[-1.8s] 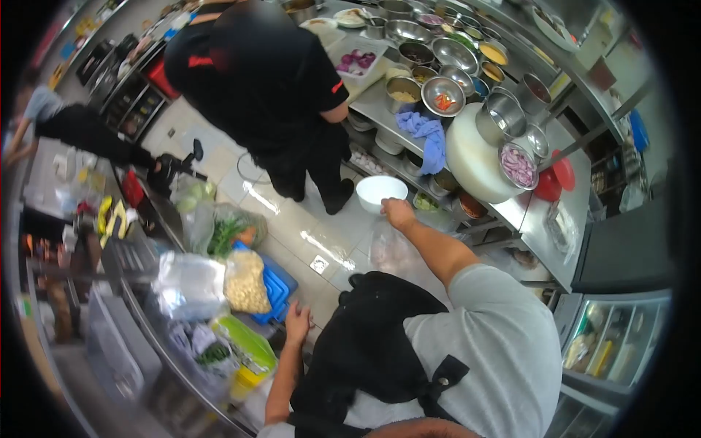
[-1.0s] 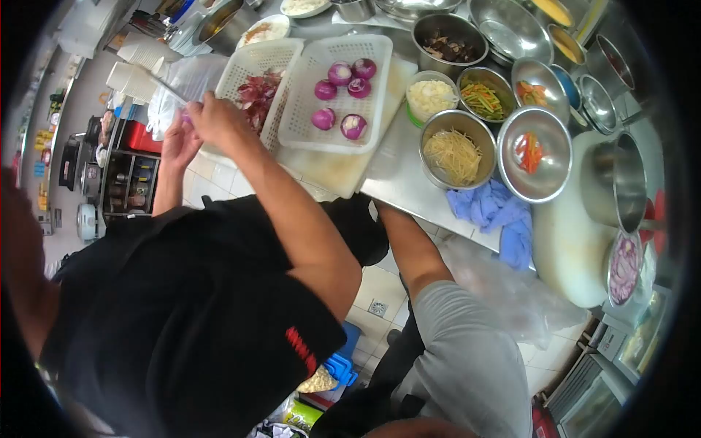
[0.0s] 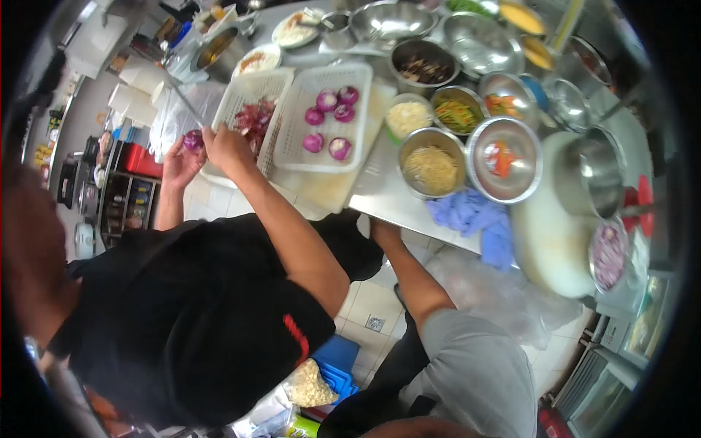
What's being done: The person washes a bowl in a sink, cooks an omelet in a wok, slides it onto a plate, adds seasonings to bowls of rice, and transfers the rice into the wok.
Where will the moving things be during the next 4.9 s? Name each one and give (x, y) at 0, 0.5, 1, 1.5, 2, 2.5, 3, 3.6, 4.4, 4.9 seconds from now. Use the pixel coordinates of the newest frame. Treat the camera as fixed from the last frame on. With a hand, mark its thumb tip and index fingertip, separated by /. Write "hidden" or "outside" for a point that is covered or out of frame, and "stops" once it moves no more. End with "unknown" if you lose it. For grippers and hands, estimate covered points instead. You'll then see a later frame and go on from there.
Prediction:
left hand: (182, 148)/(199, 140) (347, 345)/(341, 331) (430, 384)/(423, 376) (587, 368)/(593, 356) unknown
right hand: (360, 200)/(363, 194) (529, 385)/(532, 381) (537, 415)/(541, 409) unknown

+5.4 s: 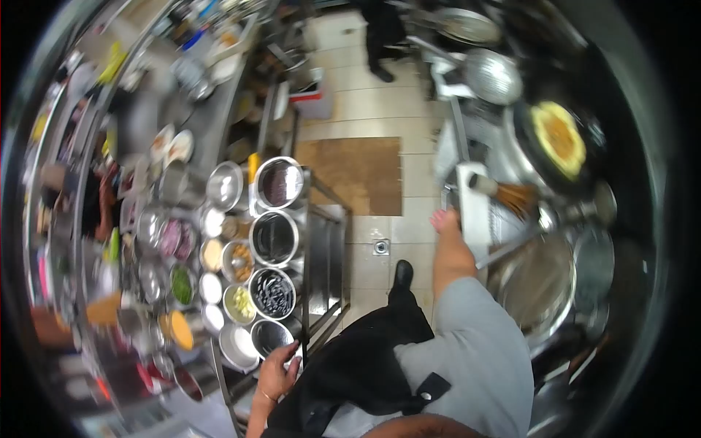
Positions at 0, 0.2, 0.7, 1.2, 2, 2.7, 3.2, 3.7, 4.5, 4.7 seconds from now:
long steel ladle: (515, 243) (515, 243) (515, 243) (515, 243) (521, 238) (573, 189) (560, 140) (550, 147) (563, 158) (564, 157)
dark folded cloth: (453, 77) (453, 77) (453, 77) (453, 77) (453, 77) (456, 79) (438, 59) (428, 58) (368, 89) (357, 96)
omelet: (559, 139) (559, 139) (559, 139) (559, 139) (559, 139) (559, 139) (556, 128) (551, 122) (556, 113) (556, 109)
left hand: (298, 357)/(296, 342) (295, 339)/(290, 324) (286, 322)/(281, 306) (283, 308)/(281, 291) (424, 138)/(432, 124) (459, 77)/(459, 73) (447, 52)/(449, 57) (439, 48)/(443, 57) (356, 99)/(353, 100) (358, 98)/(355, 99)
right hand: (451, 202)/(445, 205) (444, 202)/(438, 203) (446, 203)/(440, 203) (436, 211)/(435, 213) (468, 260)/(477, 265) (517, 185)/(546, 188) (538, 149)/(557, 137) (532, 170)/(549, 149) (565, 188)/(572, 158) (565, 182)/(572, 157)

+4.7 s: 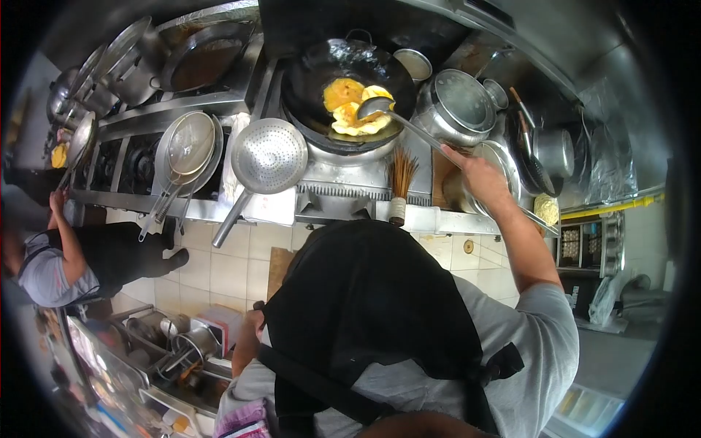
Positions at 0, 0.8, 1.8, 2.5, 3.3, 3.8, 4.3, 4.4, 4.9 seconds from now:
long steel ladle: (409, 125) (414, 123) (392, 127) (392, 111) (469, 111) (463, 129) (431, 178) (427, 176) (421, 188)
dark folded cloth: (260, 306) (263, 298) (262, 297) hidden hidden hidden (259, 304) (254, 307) (210, 248)
omelet: (358, 107) (349, 99) (351, 94) (347, 94) stops
right hand: (472, 170)/(447, 143) (467, 172)/(447, 148) (436, 184)/(424, 155) (431, 161)/(420, 134) (449, 143)/(468, 131) (450, 157)/(471, 144) (427, 228)/(436, 205) (420, 224)/(430, 206) (429, 247)/(430, 250)

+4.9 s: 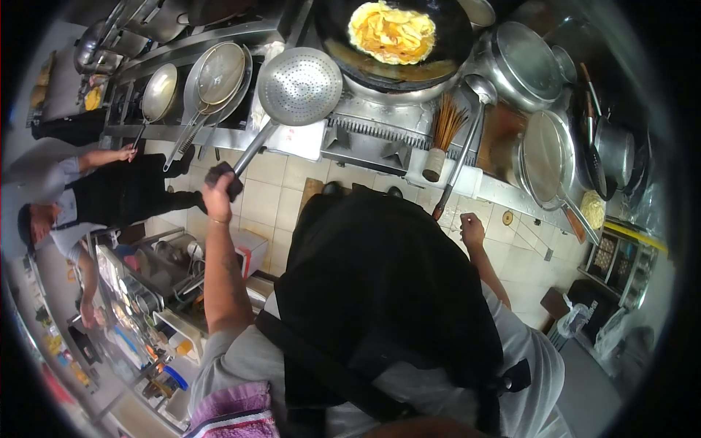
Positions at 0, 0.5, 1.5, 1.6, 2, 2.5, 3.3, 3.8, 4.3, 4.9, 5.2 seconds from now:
dark folded cloth: (223, 181) (219, 184) (281, 139) (296, 138) (295, 130) hidden hidden hidden hidden hidden (295, 137)
empty white plate: hidden hidden hidden hidden hidden hidden (292, 364) (292, 364) (295, 364) (258, 363) (269, 382)
left hand: (231, 172)/(233, 172) (218, 176)/(230, 170) (287, 146)/(281, 128) (304, 146)/(296, 129) (309, 139)/(300, 119) (282, 297)/(278, 297) (281, 252)/(291, 249) (271, 242)/(283, 237) (274, 238)/(287, 235) (260, 271)/(278, 278) (263, 280)/(283, 288)
right hand: (463, 211)/(464, 214) (440, 236)/(443, 240) (340, 197)/(339, 167) (362, 202)/(371, 184) (345, 293)/(357, 285) (269, 297)/(277, 298) (278, 319)/(282, 323) (293, 343)/(290, 351) (290, 358)/(288, 361) (233, 353)/(233, 356) (252, 371)/(254, 374)

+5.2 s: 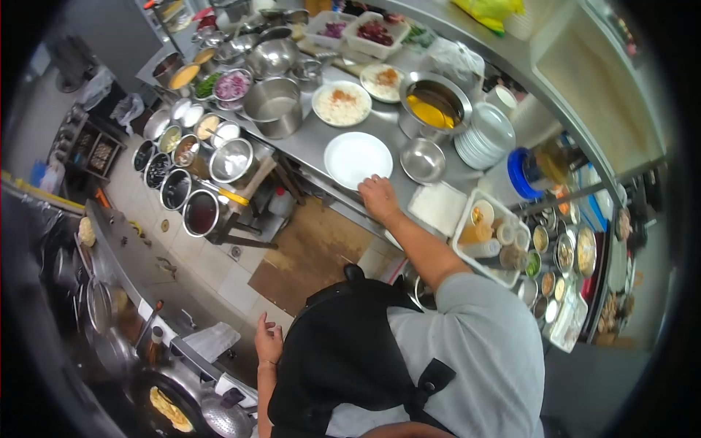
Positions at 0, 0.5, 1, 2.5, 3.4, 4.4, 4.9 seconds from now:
long steel ladle: (142, 331) (142, 331) (142, 331) (142, 331) (142, 331) (152, 331) (126, 348)
small steel bowl: (423, 160) (417, 155) (276, 72) hidden hidden hidden hidden
left hand: (277, 325)/(262, 309) (275, 344)/(264, 336) (250, 330)/(247, 329) (233, 351)/(230, 349) (219, 397)/(225, 405) (223, 397)/(230, 405) (219, 400)/(226, 410)
right hand: (363, 192)/(361, 188) (413, 175)/(415, 173) (283, 86)/(282, 86) (166, 236)/(160, 247) (167, 298)/(170, 297) (193, 309)/(199, 306) (149, 312)/(156, 315)

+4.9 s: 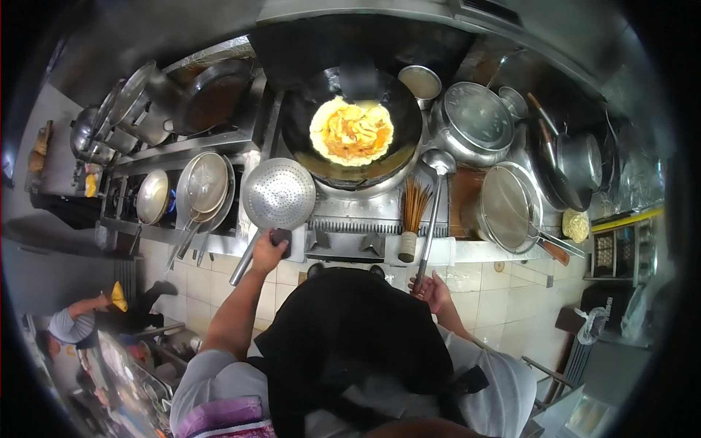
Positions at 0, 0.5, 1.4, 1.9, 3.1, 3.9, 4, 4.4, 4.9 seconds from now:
long steel ladle: (434, 210) (425, 150) (336, 164) (358, 169) (374, 145) (347, 155) (347, 163) (350, 177) (368, 173)
dark folded cloth: (280, 240) (289, 227) (276, 233) (279, 230) (264, 241) (267, 248) (268, 248) (276, 244) (282, 237)
omelet: (352, 130) (352, 130) (341, 142) (344, 145) (342, 123) (339, 139) (340, 144) (342, 147) (340, 151)
left hand: (283, 239)/(273, 228) (287, 217)/(299, 216) (280, 221)/(287, 223) (283, 216)/(289, 221) (264, 228)/(271, 230) (268, 234)/(274, 237) (270, 235)/(275, 238) (278, 231)/(284, 234) (284, 222)/(291, 227)
right hand: (431, 268)/(418, 271) (430, 230)/(446, 202) (367, 226)/(370, 196) (405, 250)/(401, 216) (406, 197)/(400, 169) (374, 212)/(375, 183) (376, 220)/(376, 190) (386, 241)/(385, 210) (406, 245)/(403, 212)

